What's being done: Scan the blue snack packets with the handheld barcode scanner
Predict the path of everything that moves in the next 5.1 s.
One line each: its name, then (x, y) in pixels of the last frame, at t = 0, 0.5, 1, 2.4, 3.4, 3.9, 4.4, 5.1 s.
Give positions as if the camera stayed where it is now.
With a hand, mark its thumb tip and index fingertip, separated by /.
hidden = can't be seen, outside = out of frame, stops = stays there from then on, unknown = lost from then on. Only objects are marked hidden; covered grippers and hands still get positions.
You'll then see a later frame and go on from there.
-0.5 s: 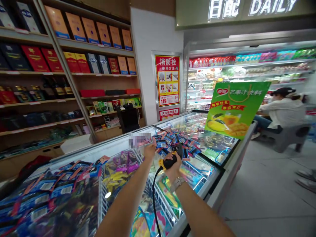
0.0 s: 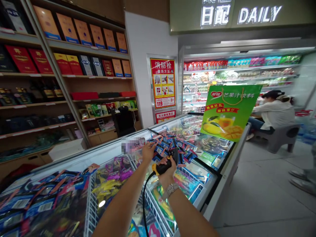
black and yellow handheld barcode scanner: (167, 163) (123, 188) (103, 213) (105, 211) (92, 224) (141, 177) (159, 168) (123, 187)
blue snack packet: hidden hidden hidden hidden (66, 219) (113, 170) (154, 151) hidden
left hand: (155, 144)/(155, 144) (68, 193)/(73, 185) (47, 231)/(45, 223) unknown
right hand: (170, 156)/(168, 159) (122, 178)/(123, 181) (97, 204)/(100, 206) (101, 202)/(98, 206) (87, 236)/outside (143, 165)/(140, 170) (161, 159)/(159, 164) (124, 176)/(125, 182)

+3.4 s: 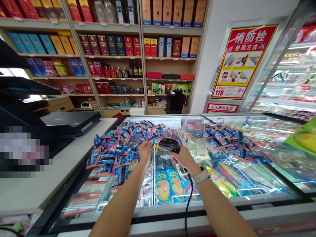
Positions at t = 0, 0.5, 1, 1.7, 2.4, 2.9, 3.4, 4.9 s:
black and yellow handheld barcode scanner: (172, 148) (203, 142) (216, 144) (187, 142) (176, 150) (183, 146) (179, 146) (227, 145)
blue snack packet: (155, 140) (178, 129) (209, 131) hidden hidden hidden hidden hidden
blue snack packet: hidden hidden hidden hidden (165, 137) (160, 137) (162, 136) (219, 127)
left hand: (154, 139)/(151, 144) (177, 132)/(175, 132) (208, 131)/(206, 128) (160, 133)/(160, 130) (164, 141)/(161, 136) (158, 138)/(158, 140) (160, 139)/(159, 140) (216, 126)/(216, 124)
right hand: (169, 152)/(174, 159) (207, 134)/(202, 137) (221, 139)/(217, 142) (189, 135)/(188, 139) (175, 142)/(175, 143) (180, 141)/(181, 143) (174, 147)/(177, 152) (231, 142)/(228, 143)

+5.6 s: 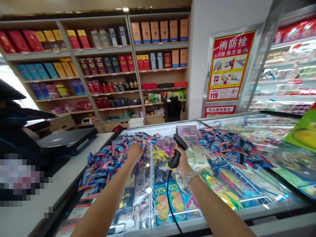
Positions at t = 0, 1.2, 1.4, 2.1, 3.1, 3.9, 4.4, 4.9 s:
black and yellow handheld barcode scanner: (177, 152) (169, 156) (169, 156) (214, 155) (204, 150) (178, 156) (175, 158) (172, 159)
blue snack packet: hidden (153, 149) (153, 149) (200, 140) hidden hidden hidden hidden
left hand: (144, 147)/(143, 145) (149, 148)/(146, 155) (149, 148)/(146, 155) (198, 143)/(191, 144) (171, 137)/(170, 135) (159, 155)/(155, 153) (155, 153)/(153, 152) (152, 150)/(152, 152)
right hand: (176, 148)/(176, 149) (166, 161)/(170, 167) (166, 161)/(170, 167) (217, 149)/(214, 151) (203, 144)/(202, 145) (176, 151)/(177, 152) (170, 159)/(172, 162) (171, 165)/(175, 170)

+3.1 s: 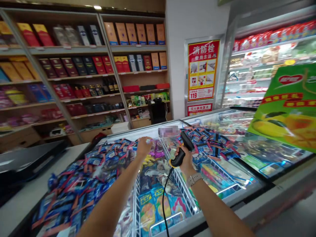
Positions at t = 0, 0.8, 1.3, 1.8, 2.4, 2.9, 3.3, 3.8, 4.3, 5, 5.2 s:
black and yellow handheld barcode scanner: (182, 151) (159, 161) (155, 164) (152, 165) (182, 156) (202, 154) (195, 151) (162, 157) (163, 160) (155, 164) (154, 164)
blue snack packet: hidden (140, 160) (136, 157) (137, 160) (167, 150) (188, 142) hidden hidden hidden hidden hidden
left hand: (152, 141)/(151, 139) (141, 162)/(136, 162) (136, 161)/(134, 160) (132, 159)/(133, 161) unknown
right hand: (181, 146)/(181, 146) (156, 156)/(157, 157) (149, 167)/(152, 169) (152, 172)/(155, 178) (180, 149)/(179, 150) (204, 148)/(202, 152) (196, 145)/(195, 147) (160, 152)/(161, 154) (158, 156)/(160, 157) (149, 167)/(153, 170) (149, 169)/(152, 172)

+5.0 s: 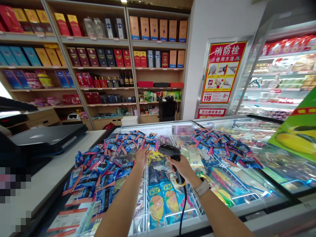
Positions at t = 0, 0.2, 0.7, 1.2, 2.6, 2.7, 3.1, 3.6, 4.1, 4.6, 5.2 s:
black and yellow handheld barcode scanner: (173, 157) (172, 157) (172, 156) (195, 154) (187, 151) (177, 154) (160, 164) (162, 164) (165, 162) (171, 158) (167, 157)
blue snack packet: (151, 147) (153, 146) (153, 145) (166, 141) hidden hidden hidden hidden hidden hidden hidden
left hand: (150, 145)/(146, 147) (151, 145)/(147, 149) (150, 146)/(146, 150) (164, 144)/(161, 145) (163, 140)/(161, 135) (144, 150)/(142, 141) (120, 196)/(116, 169) (132, 156)/(130, 153) (151, 146)/(146, 149) unknown
right hand: (168, 159)/(170, 162) (167, 161)/(170, 164) (168, 161)/(171, 165) (194, 146)/(192, 148) (185, 145)/(185, 147) (175, 148)/(176, 149) (156, 158)/(158, 160) (160, 156)/(160, 158) (162, 155)/(161, 151) (168, 150)/(168, 152) (162, 161)/(168, 166)

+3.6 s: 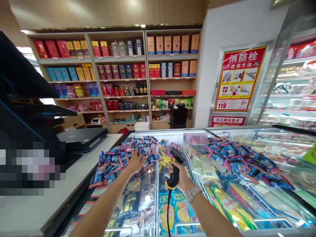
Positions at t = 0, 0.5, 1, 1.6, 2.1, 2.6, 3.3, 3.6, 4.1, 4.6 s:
black and yellow handheld barcode scanner: (175, 169) (177, 167) (184, 164) (180, 162) (222, 163) (232, 166) (193, 161) (183, 165) (176, 170) (180, 170)
blue snack packet: hidden (163, 148) (162, 150) (161, 153) (193, 144) (224, 147) hidden hidden hidden hidden
blue snack packet: hidden (138, 160) (138, 160) (138, 160) (138, 160) (147, 159) (158, 156) (161, 155) (166, 157) (164, 155)
left hand: (146, 158)/(144, 155) (164, 150)/(159, 153) unknown
right hand: (172, 160)/(173, 163) (174, 159)/(173, 156) (180, 155)/(181, 157) (174, 165)/(180, 171) (224, 156)/(223, 157) (239, 160)/(233, 162) (192, 153)/(191, 155) (181, 156)/(181, 158) (173, 161)/(170, 158) (176, 161)/(173, 160)

